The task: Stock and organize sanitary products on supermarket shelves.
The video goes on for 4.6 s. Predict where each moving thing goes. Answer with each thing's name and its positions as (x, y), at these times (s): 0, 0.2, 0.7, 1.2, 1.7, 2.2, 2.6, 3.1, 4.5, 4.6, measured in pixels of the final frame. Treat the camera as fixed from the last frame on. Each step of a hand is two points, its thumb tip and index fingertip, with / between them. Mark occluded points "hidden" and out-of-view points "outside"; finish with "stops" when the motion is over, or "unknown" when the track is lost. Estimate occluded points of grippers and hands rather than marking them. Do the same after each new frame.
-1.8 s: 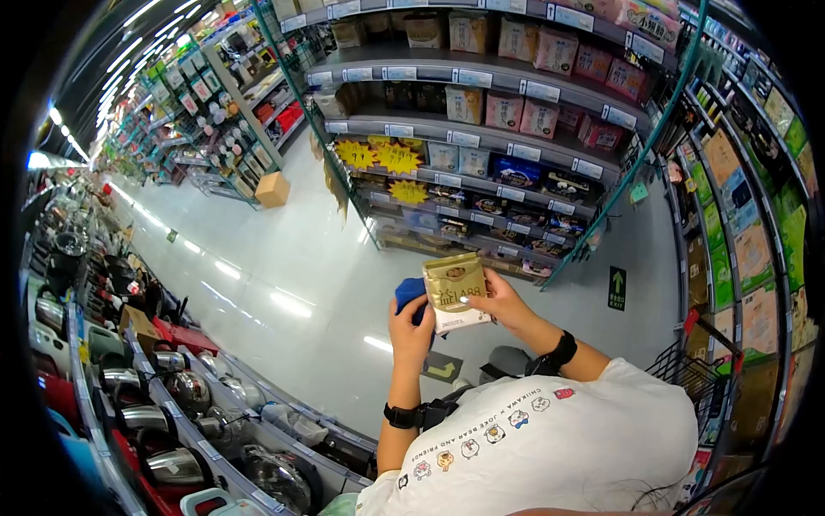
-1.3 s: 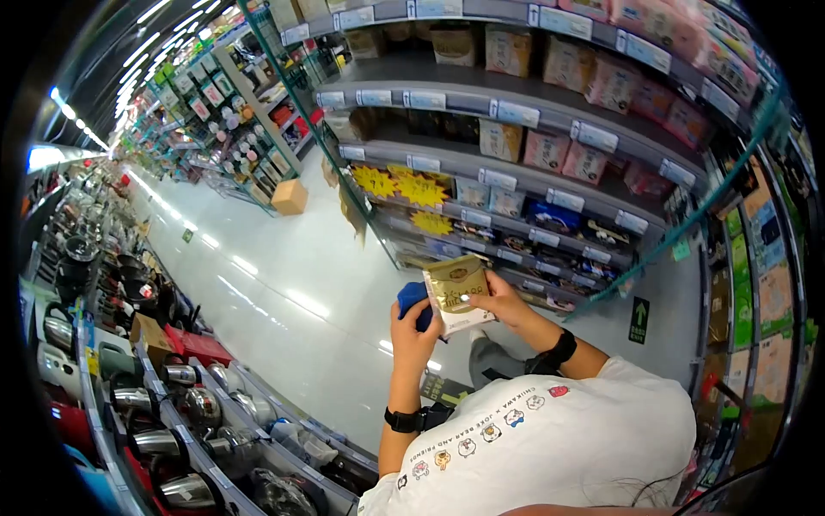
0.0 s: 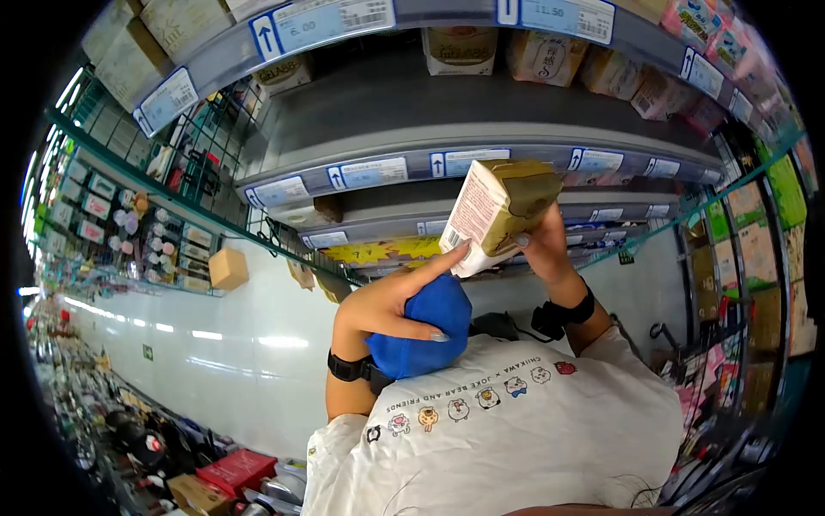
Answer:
gold and white LA88 sanitary pad pack: (498, 215) (470, 220) (430, 241) (506, 248) (558, 242) (572, 231) (538, 232) (478, 252) (274, 102) (273, 102)
blue cleaning cloth: (423, 329) (389, 325) (366, 330) (438, 337) (495, 332) (508, 321) (473, 323) (425, 346) (309, 180) (308, 176)
left hand: (436, 340)/(463, 249) (402, 334)/(435, 248) (370, 337)/(400, 247) (443, 343)/(484, 256) (513, 327)/(540, 251) (531, 312)/(559, 240) (500, 316)/(528, 242) (449, 336)/(473, 259) (279, 130)/(253, 117) (282, 124)/(262, 108)
right hand: (517, 238)/(520, 179) (496, 248)/(510, 192) (470, 242)/(465, 212) (538, 246)/(512, 222) (579, 250)/(558, 215) (589, 242)/(572, 209) (566, 239)/(545, 211) (525, 251)/(500, 214) (279, 98)/(288, 73) (281, 98)/(288, 74)

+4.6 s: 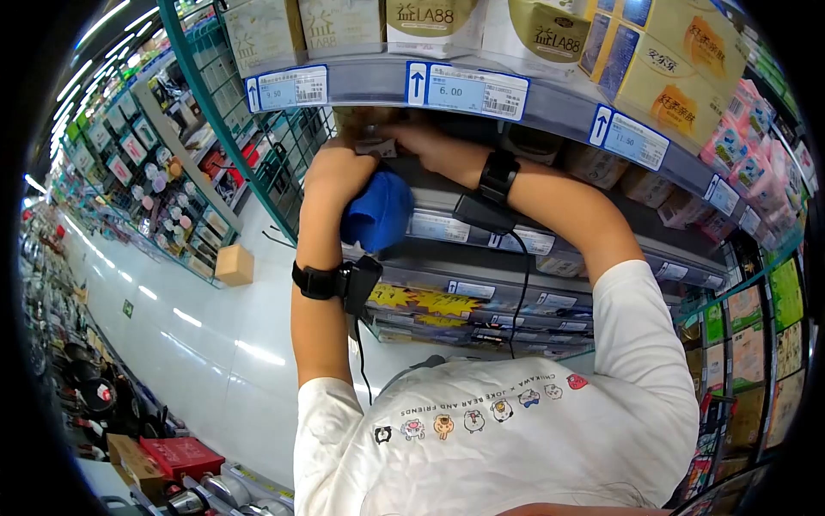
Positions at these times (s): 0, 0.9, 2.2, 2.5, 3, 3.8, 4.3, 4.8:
gold and white LA88 sanitary pad pack: (366, 132) (329, 122) hidden hidden hidden hidden hidden hidden
blue cleaning cloth: (379, 210) (363, 220) (627, 452) (647, 493) outside (677, 490) (643, 515) outside
left hand: (373, 155)/(354, 132) (346, 185)/(316, 139) (611, 449)/(627, 442) (631, 490)/(644, 484) outside (685, 480)/(689, 480) (660, 504)/(641, 513) outside
right hand: (374, 130)/(382, 110) (389, 193)/(384, 142) (626, 461)/(631, 454) (643, 509)/(646, 509) outside (666, 506)/(668, 502) outside outside

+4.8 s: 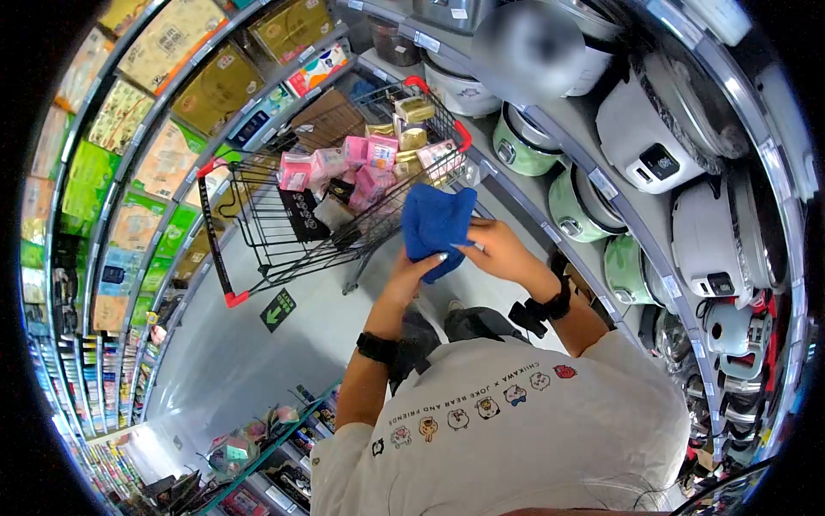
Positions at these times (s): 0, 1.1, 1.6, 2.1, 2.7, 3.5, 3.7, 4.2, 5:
blue cleaning cloth: (436, 227) (332, 180) (367, 144) (408, 137) (406, 117) (398, 136) (388, 144) (347, 116) (323, 409)
gold and white probiotic sanitary pad pack: hidden hidden hidden (404, 94) (400, 92) (370, 106) (356, 109) (299, 149) (347, 437)
left hand: (441, 255)/(436, 234) (312, 158)/(331, 155) (357, 150)/(364, 143) (395, 147)/(401, 143) (385, 123)/(395, 124) (375, 118)/(377, 123) (355, 120)/(355, 121) (316, 162)/(298, 164) (368, 438)/(344, 440)
right hand: (458, 250)/(454, 237) (347, 158)/(343, 161) (373, 129)/(368, 125) (404, 113)/(404, 114) (406, 110)/(409, 101) (388, 113)/(387, 120) (373, 122)/(374, 127) (356, 93)/(344, 94) (351, 404)/(332, 410)

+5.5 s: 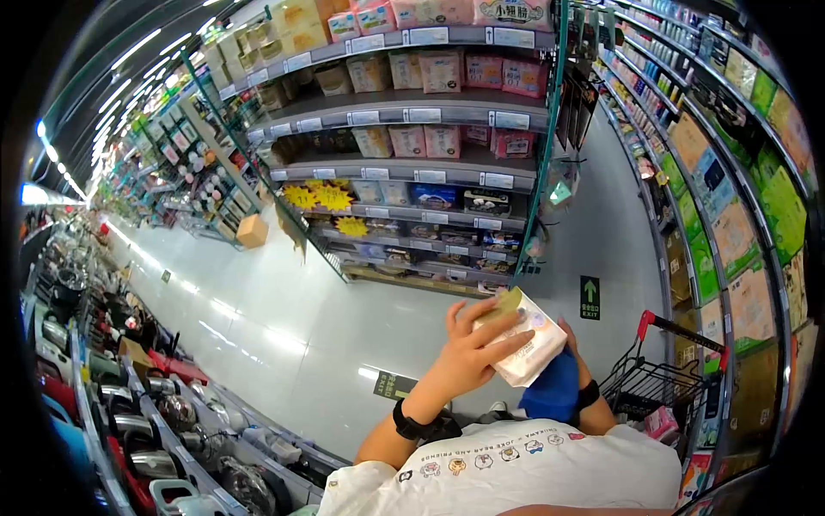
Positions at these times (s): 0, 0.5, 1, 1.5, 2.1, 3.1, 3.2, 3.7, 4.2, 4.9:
blue cleaning cloth: (552, 387) (544, 379) (526, 384) (515, 382) (441, 370) (313, 315) (314, 296) (336, 204) (288, 159) (263, 120)
gold and white probiotic sanitary pad pack: (522, 337) (508, 309) (524, 300) (514, 313) (423, 290) (286, 279) (289, 261) (325, 176) (281, 134) (253, 101)
left hand: (507, 352)/(530, 334) (489, 326)/(480, 283) (499, 309)/(493, 264) (486, 307)/(508, 290) (412, 297)/(438, 271) (268, 289)/(275, 284) (270, 270)/(275, 264) (307, 188)/(304, 185) (268, 150)/(266, 141) (254, 111)/(245, 100)
right hand: (565, 317)/(527, 328) (538, 327)/(511, 321) (539, 339)/(531, 311) (535, 345)/(542, 302) (455, 322)/(464, 288) (296, 297)/(303, 284) (297, 279)/(305, 269) (328, 192)/(334, 187) (288, 146)/(291, 139) (260, 100)/(262, 105)

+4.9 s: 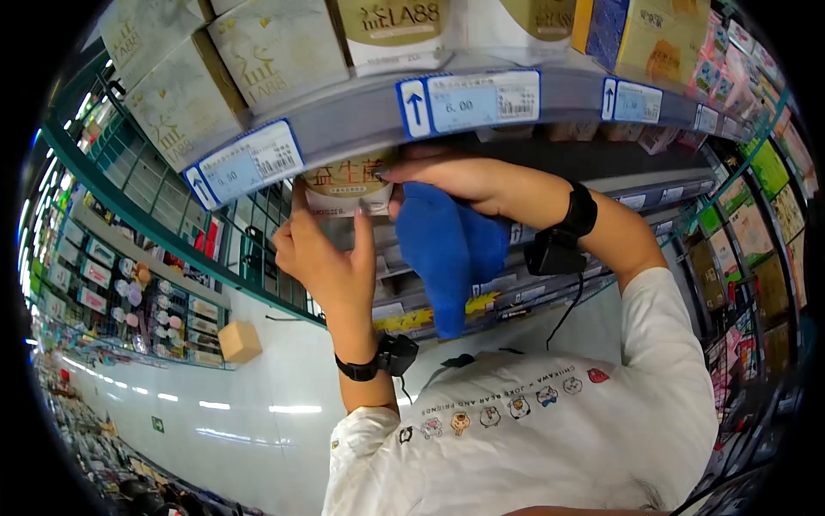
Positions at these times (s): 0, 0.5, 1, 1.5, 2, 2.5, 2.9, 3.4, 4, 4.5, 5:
blue cleaning cloth: (447, 249) (394, 241) (418, 330) (566, 357) (674, 439) (693, 455) (722, 401) (735, 383) (717, 376) (710, 368) (708, 363)
gold and white probiotic sanitary pad pack: (348, 183) (308, 180) (308, 189) (308, 189) hidden hidden hidden hidden hidden hidden hidden
left hand: (360, 216)/(300, 184) (349, 213)/(294, 191) (377, 285)/(352, 243) (559, 381)/(572, 325) (665, 443)/(677, 425) (693, 447)/(689, 445) (721, 391)/(718, 401) (736, 370)/(729, 384) (727, 346)/(724, 351) (699, 355)/(698, 357) (713, 353)/(710, 357)
right hand: (391, 179)/(378, 189) (336, 178)/(333, 181) (413, 284)/(385, 231) (591, 304)/(582, 298) (682, 435)/(693, 416) (703, 458)/(710, 453) (719, 404)/(734, 396) (736, 387)/(741, 381) (715, 386)/(717, 376) (715, 369)/(705, 371) (714, 362)/(702, 368)

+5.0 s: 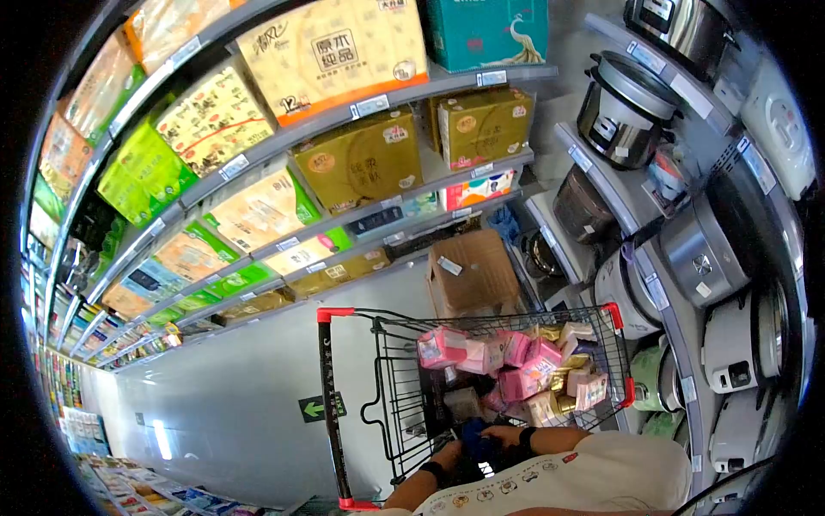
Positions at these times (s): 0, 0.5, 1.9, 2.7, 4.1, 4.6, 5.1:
blue cleaning cloth: (476, 436) (489, 428) outside outside hidden outside outside
black and gold sanitary pad pack: (463, 404) (463, 404) outside outside outside outside outside
left hand: (461, 449)/(466, 445) (485, 432)/(484, 436) outside outside unknown
right hand: (477, 435)/(480, 437) (497, 434)/(491, 429) outside outside unknown

